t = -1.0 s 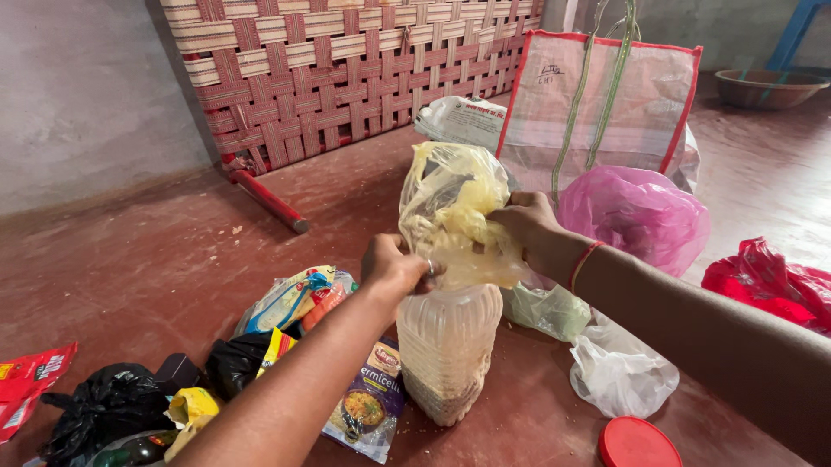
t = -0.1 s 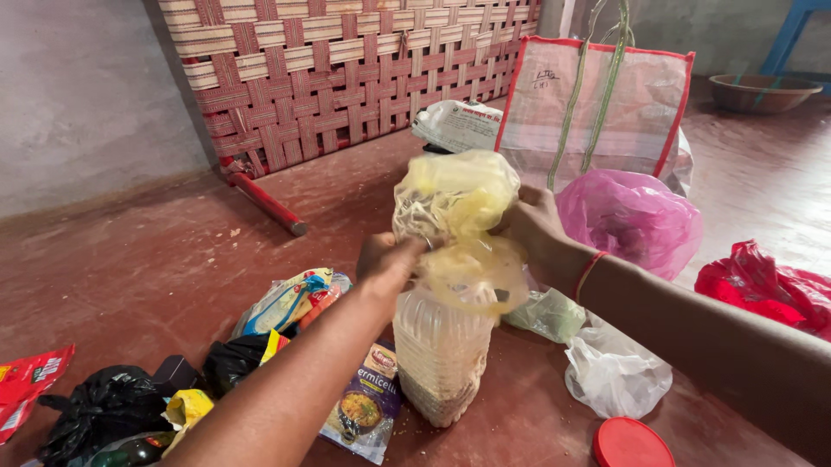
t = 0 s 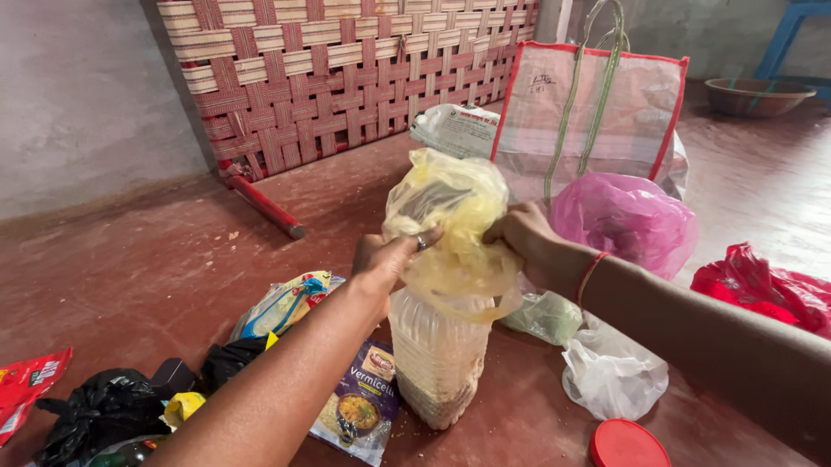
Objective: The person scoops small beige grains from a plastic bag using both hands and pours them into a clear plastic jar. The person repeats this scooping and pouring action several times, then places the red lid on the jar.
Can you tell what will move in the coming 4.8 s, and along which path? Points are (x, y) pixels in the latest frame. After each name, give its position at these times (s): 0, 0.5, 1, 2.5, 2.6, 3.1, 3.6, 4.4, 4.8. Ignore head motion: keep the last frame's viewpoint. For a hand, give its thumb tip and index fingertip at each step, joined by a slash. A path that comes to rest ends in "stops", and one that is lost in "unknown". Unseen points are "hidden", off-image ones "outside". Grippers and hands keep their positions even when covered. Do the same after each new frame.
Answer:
yellow plastic bag: (454, 227) (445, 252) (439, 251) (573, 179) (567, 186) (588, 256) (607, 289) (594, 311) (594, 311)
red jar lid: (630, 448) (630, 448) (630, 448) (630, 448) (630, 448) (630, 448) (630, 448) (525, 262) (457, 280)
left hand: (438, 249)/(431, 246) (397, 259)/(400, 230) (391, 262)/(409, 244) (490, 210)/(439, 204) (505, 236)/(465, 230) (524, 248)/(500, 247) (546, 369)/(552, 293) (460, 342)/(398, 262) (456, 326)/(391, 270)
right hand: (488, 236)/(486, 228) (477, 249)/(472, 239) (504, 237)/(489, 225) (582, 193)/(572, 187) (574, 203)/(579, 196) (626, 255)/(636, 256) (613, 366)/(607, 338) (511, 277)/(535, 240) (449, 310)/(456, 242)

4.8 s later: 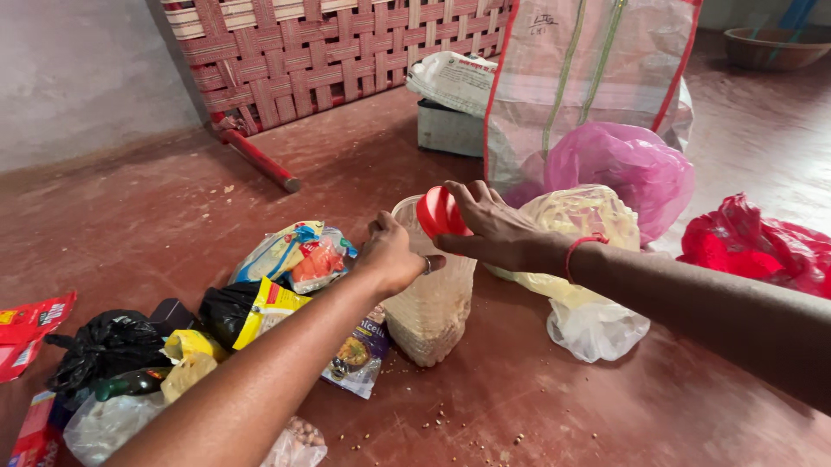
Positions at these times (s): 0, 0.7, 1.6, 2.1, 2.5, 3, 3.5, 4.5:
clear plastic jar: (428, 292) (442, 300) (465, 318) (462, 324) (461, 309) (450, 312) (457, 315) (476, 303)
red jar lid: (444, 215) (438, 249) (483, 301) (478, 304) (459, 258) (447, 274) (459, 294) (464, 224)
left hand: (446, 266)/(383, 214) (460, 312)/(418, 217) (477, 350)/(460, 231) (472, 350)/(452, 232) (486, 322)/(443, 228) (470, 328)/(436, 223) (475, 341)/(446, 233) (494, 331)/(414, 234)
right hand: (437, 246)/(447, 183) (443, 285)/(417, 214) (495, 345)/(451, 280) (496, 348)/(446, 286) (453, 270)/(464, 216) (457, 301)/(427, 236) (477, 324)/(438, 261) (445, 239)/(466, 186)

